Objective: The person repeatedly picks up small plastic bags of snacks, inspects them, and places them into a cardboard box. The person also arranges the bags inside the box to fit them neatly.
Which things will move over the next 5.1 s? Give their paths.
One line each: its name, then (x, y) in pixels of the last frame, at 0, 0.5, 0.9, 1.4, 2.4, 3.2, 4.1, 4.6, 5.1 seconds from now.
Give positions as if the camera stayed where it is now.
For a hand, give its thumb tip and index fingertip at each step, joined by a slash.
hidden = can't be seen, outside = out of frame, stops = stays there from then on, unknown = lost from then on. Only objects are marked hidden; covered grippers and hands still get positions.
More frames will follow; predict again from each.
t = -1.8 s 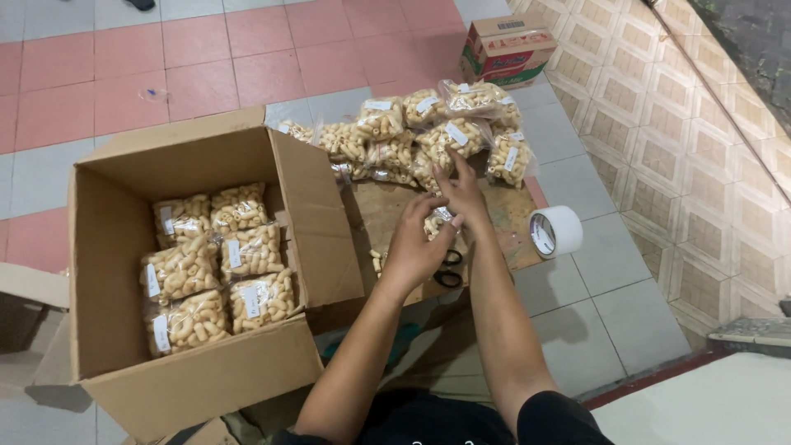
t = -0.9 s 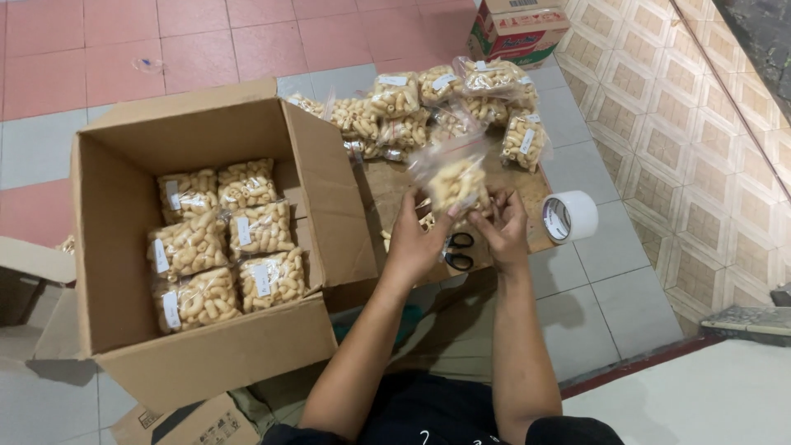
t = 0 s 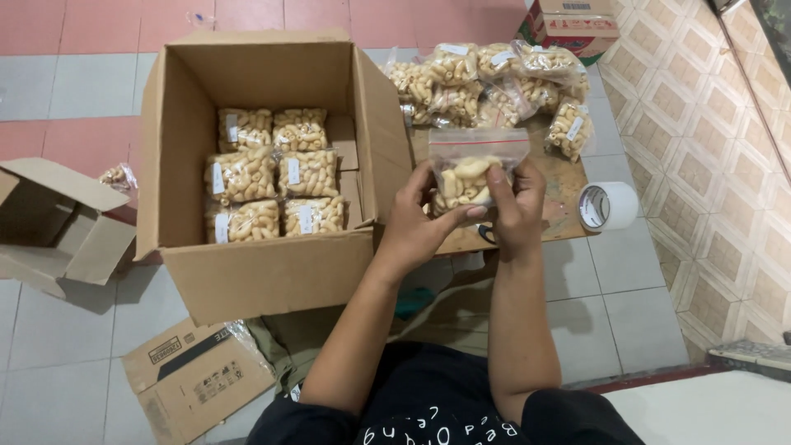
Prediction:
clear zip bag of snacks with white label: (476, 171) (474, 195) (452, 200) (456, 214) (459, 216) (462, 217) (455, 214) stops
left hand: (483, 206)/(458, 163) (476, 231)/(462, 187) (445, 209)/(440, 199) (442, 204)/(444, 209) (447, 205)/(447, 205) (461, 220)/(452, 213) (437, 202)/(439, 208) (457, 212)/(448, 216) (448, 210)/(452, 200)
right hand: (496, 167)/(485, 154) (495, 189)/(483, 191) (476, 202)/(458, 191) (468, 214)/(459, 217) (455, 210)/(454, 206) (483, 189)/(476, 228) (471, 197)/(467, 214) (473, 196)/(463, 219) (471, 195)/(467, 208)

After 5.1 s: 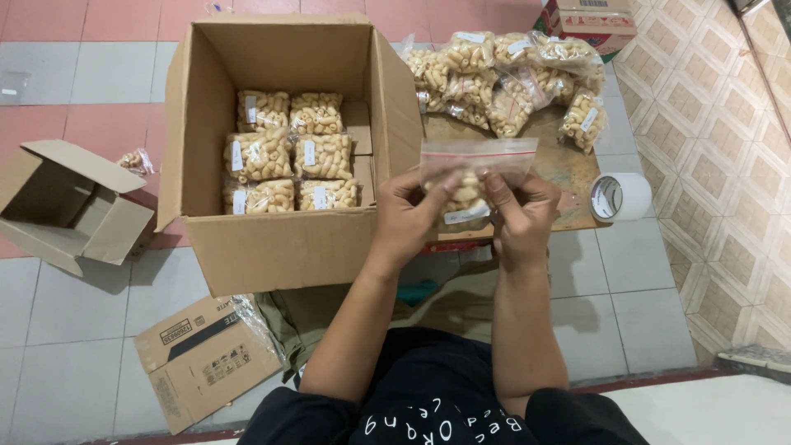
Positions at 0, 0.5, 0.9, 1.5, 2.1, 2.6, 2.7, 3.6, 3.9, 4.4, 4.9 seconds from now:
clear zip bag of snacks with white label: (471, 187) (486, 168) (488, 170) (472, 184) (471, 166) stops
left hand: (464, 181)/(468, 172) (492, 221)/(469, 157) (483, 209)/(451, 136) (474, 208)/(429, 128) (473, 201)/(443, 165) (473, 196)/(442, 143) (477, 199)/(454, 158) (473, 200)/(447, 157) (472, 202)/(446, 162) (464, 186)/(444, 156) (477, 216)/(443, 148)
right hand: (486, 169)/(482, 183) (512, 164)/(500, 176) (482, 199)/(493, 171) (487, 192)/(502, 148) (472, 194)/(509, 138) (476, 191)/(495, 144) (476, 192)/(493, 147) (484, 188)/(490, 145) (490, 183)/(487, 153) (492, 177)/(486, 157) (491, 186)/(495, 153)

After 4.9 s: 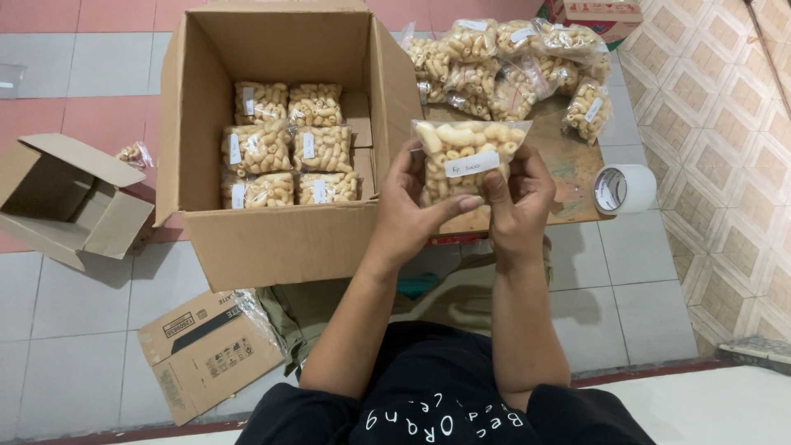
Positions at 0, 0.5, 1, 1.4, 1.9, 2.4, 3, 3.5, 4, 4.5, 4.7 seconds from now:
left hand: (479, 209)/(445, 139) (469, 193)/(446, 143) (465, 190)/(449, 149) (466, 184)/(450, 142) (475, 198)/(441, 132) (469, 188)/(441, 154) (472, 193)/(442, 163) (457, 181)/(431, 153) (464, 182)/(431, 154) (467, 184)/(440, 155) (461, 181)/(434, 157)
right hand: (494, 178)/(498, 144) (471, 188)/(482, 142) (479, 191)/(488, 140) (483, 180)/(497, 136) (489, 174)/(489, 143) (484, 173)/(494, 126) (496, 173)/(493, 143) (476, 182)/(480, 147) (482, 178)/(481, 130) (490, 175)/(497, 134) (482, 179)/(490, 128)

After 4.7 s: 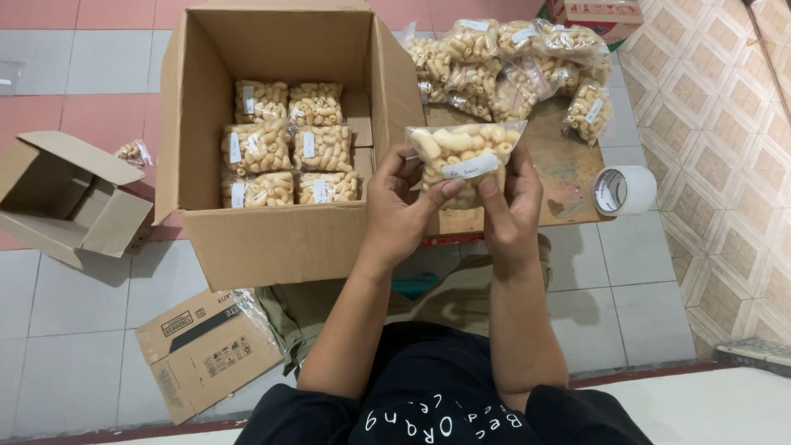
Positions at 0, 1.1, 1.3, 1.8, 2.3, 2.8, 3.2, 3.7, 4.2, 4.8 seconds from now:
left hand: (462, 182)/(436, 158) (458, 184)/(432, 144) (449, 177)/(435, 146) (450, 173)/(434, 153) (461, 184)/(433, 134) (459, 186)/(431, 157) (451, 177)/(432, 162) (446, 171)/(428, 148) (459, 184)/(431, 146) (456, 185)/(427, 163)
right hand: (483, 180)/(492, 129) (467, 187)/(492, 138) (468, 188)/(491, 138) (476, 184)/(486, 141) (479, 179)/(489, 146) (465, 187)/(480, 142) (468, 187)/(485, 147) (473, 185)/(479, 147) (481, 181)/(489, 143) (468, 186)/(483, 154)

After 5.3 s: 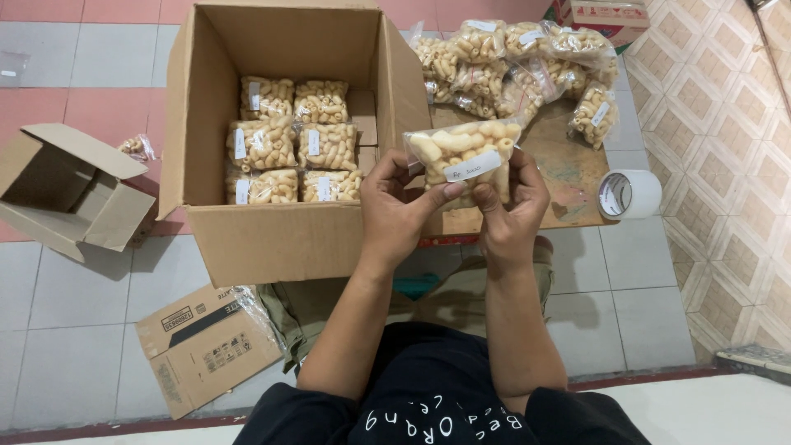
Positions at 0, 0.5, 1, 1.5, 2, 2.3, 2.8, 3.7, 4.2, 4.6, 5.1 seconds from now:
clear zip bag of snacks with white label: (466, 159) (458, 157) (404, 142) (382, 100) (271, 56) (263, 86) (275, 99) (265, 101) stops
left hand: (463, 186)/(430, 172) (453, 177)/(419, 166) (400, 170)/(335, 113) (284, 119)/(264, 75) (281, 139)/(264, 121) (288, 143)/(268, 131) stops
right hand: (479, 183)/(492, 149) (469, 195)/(476, 138) (416, 172)/(428, 121) (382, 112)/(407, 62) (252, 44)/(248, 17) (239, 67)/(229, 46) (255, 67)/(255, 57) (287, 86)/(244, 75) (288, 104)/(259, 87) (287, 91)/(253, 83) (277, 94)/(263, 96)

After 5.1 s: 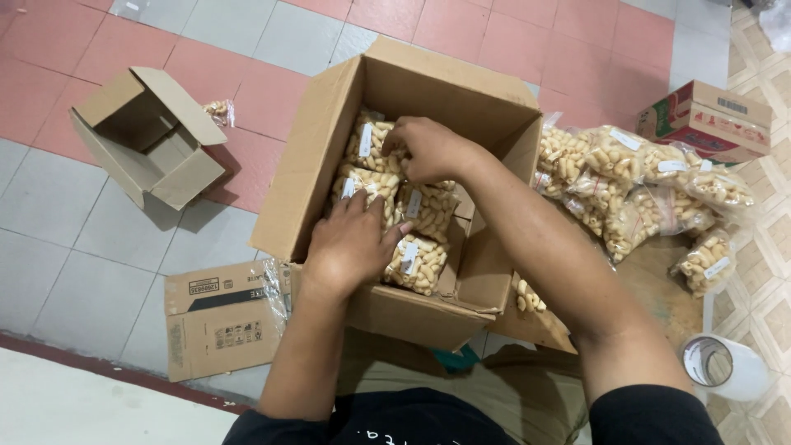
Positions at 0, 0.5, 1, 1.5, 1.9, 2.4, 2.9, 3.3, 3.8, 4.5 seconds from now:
clear zip bag of snacks with white label: (707, 262) (707, 262) (707, 262) (707, 262) (707, 262) (707, 262) (707, 262) (707, 262) (719, 256) (691, 274)
left hand: (406, 226)/(380, 202) (401, 225)/(378, 196) (404, 222)/(379, 195) (408, 226)/(385, 188) (421, 226)/(396, 189) (550, 298)/(552, 258) (638, 337)/(637, 294) (697, 343)/(676, 302) (733, 274)/(690, 249) (747, 297)/(716, 265)
right hand: (404, 163)/(388, 157) (404, 161)/(393, 158) (404, 158)/(394, 158) (507, 248)/(516, 221) (496, 279)/(516, 225) (500, 283)/(540, 227) (625, 290)/(641, 265) (672, 295)/(687, 280) (720, 273)/(738, 270) (724, 294)/(723, 287)

